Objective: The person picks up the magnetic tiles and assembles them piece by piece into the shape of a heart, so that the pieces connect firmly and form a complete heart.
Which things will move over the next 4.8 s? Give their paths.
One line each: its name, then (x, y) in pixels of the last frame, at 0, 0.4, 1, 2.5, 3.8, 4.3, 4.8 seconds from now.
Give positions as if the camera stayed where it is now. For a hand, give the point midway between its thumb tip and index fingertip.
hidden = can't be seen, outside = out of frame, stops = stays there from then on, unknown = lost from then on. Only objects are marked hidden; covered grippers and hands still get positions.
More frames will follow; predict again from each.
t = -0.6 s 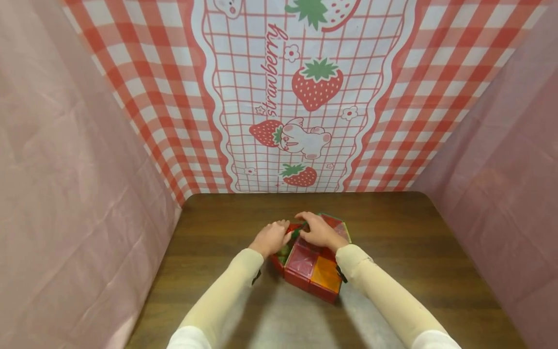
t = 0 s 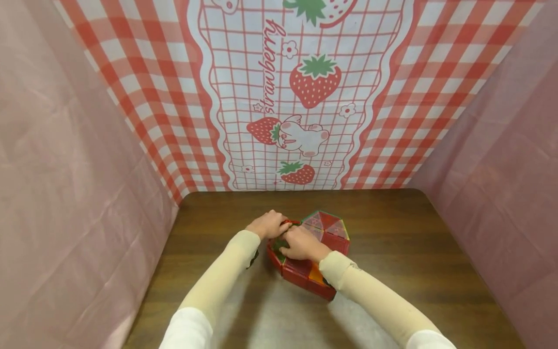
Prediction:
red magnetic tile panel: (290, 222) (290, 220) (290, 219) (289, 230) stops
left hand: (293, 227) (294, 225) (294, 224) (297, 230) (278, 233) stops
right hand: (286, 245) (285, 245) (281, 239) (292, 249) (286, 250) (284, 252) (285, 257)

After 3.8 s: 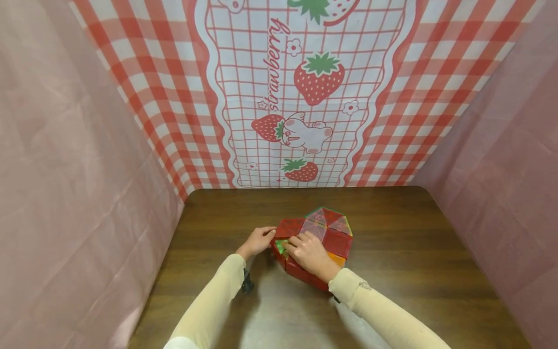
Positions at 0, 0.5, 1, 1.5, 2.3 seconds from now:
left hand: (282, 229) (284, 229) (283, 231) (284, 248) unknown
right hand: (290, 245) (288, 247) (289, 252) (342, 221) unknown

